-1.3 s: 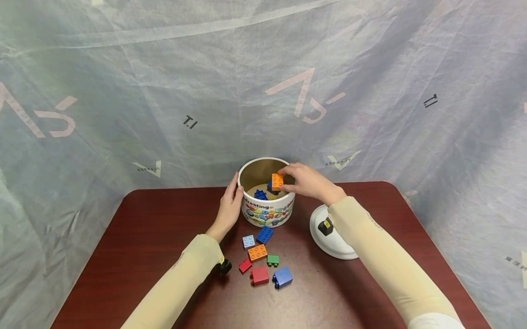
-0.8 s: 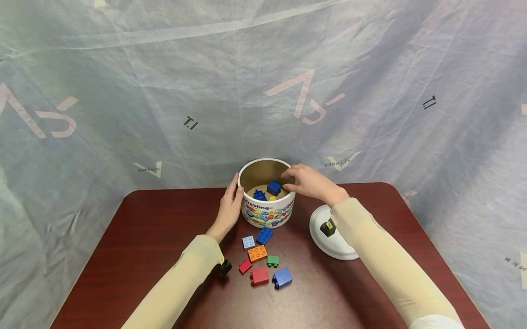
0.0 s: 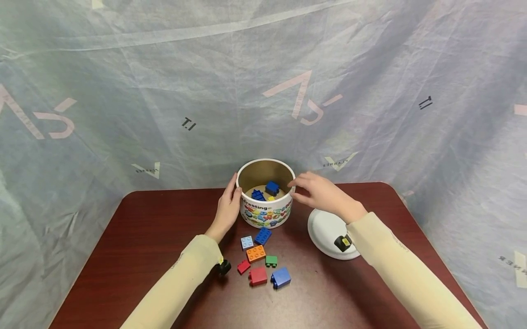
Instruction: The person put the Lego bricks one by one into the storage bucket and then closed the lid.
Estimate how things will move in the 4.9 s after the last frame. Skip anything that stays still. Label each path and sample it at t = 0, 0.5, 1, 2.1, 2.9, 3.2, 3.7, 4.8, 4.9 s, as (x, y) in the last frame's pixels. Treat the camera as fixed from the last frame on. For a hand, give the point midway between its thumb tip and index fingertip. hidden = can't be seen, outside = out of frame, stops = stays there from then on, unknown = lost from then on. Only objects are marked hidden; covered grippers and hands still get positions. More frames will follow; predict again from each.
tall blue brick: (281, 278) (281, 278) (281, 278) (281, 278) (281, 276) (284, 273) (287, 259) (281, 221) (281, 216)
right hand: (291, 192) (292, 215) (290, 238) (285, 274) (287, 275) (289, 272) (293, 257) (287, 221) (287, 217)

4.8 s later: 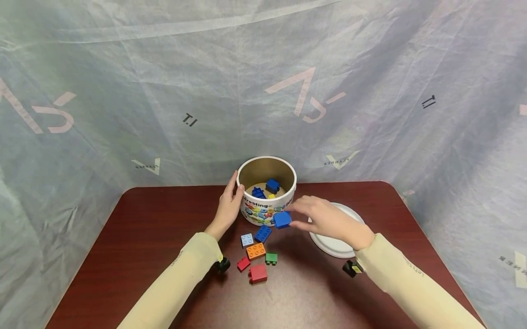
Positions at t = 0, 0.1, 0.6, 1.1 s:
tall blue brick: (282, 219) (282, 215) (278, 201) (270, 189)
right hand: (288, 220) (288, 215) (284, 201) (276, 189)

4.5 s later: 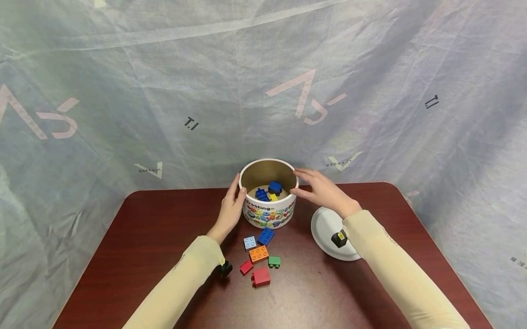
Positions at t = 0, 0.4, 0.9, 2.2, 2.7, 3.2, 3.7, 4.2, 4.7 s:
small flat red brick: (246, 268) (246, 268) (246, 268) (246, 268) (246, 266) (239, 252) (243, 237) (248, 209) (255, 195)
left hand: (242, 181) (243, 181) (239, 185) (245, 267) (245, 268) (237, 255) (240, 240) (246, 213) (253, 198)

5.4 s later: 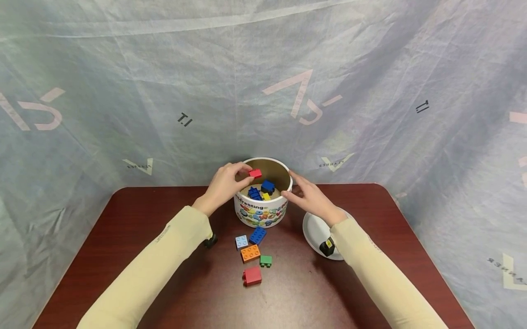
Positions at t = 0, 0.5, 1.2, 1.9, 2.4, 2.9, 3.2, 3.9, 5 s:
small flat red brick: (255, 174) (257, 197) stops
light blue square brick: (241, 242) (241, 242) (241, 242) (241, 242) (241, 242) (241, 242) (241, 242) (241, 242) (245, 228)
left hand: (253, 176) (257, 173) (250, 178) (239, 204) (237, 229) (238, 241) (241, 242) (241, 244) (243, 230)

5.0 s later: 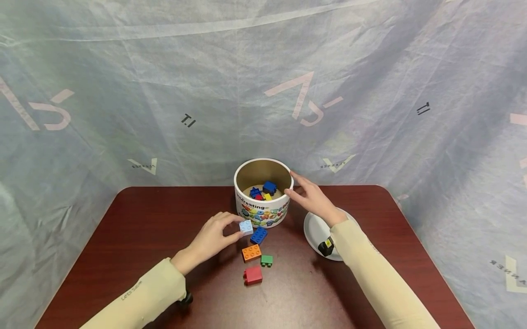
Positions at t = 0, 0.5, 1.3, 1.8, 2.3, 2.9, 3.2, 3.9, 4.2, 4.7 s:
light blue square brick: (246, 228) (250, 217) (255, 195) (262, 184) (259, 174) (259, 178) hidden hidden hidden hidden
left hand: (245, 229) (249, 219) (253, 196) (261, 184) (259, 174) (261, 174) (259, 175) (256, 183) (255, 194) (248, 220)

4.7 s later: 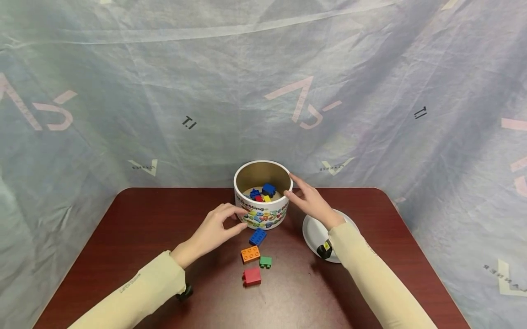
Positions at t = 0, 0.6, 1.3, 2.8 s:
tall red brick: (252, 277) (252, 277) (252, 277) (253, 249)
left hand: (247, 222) (252, 255) (254, 275) (251, 251)

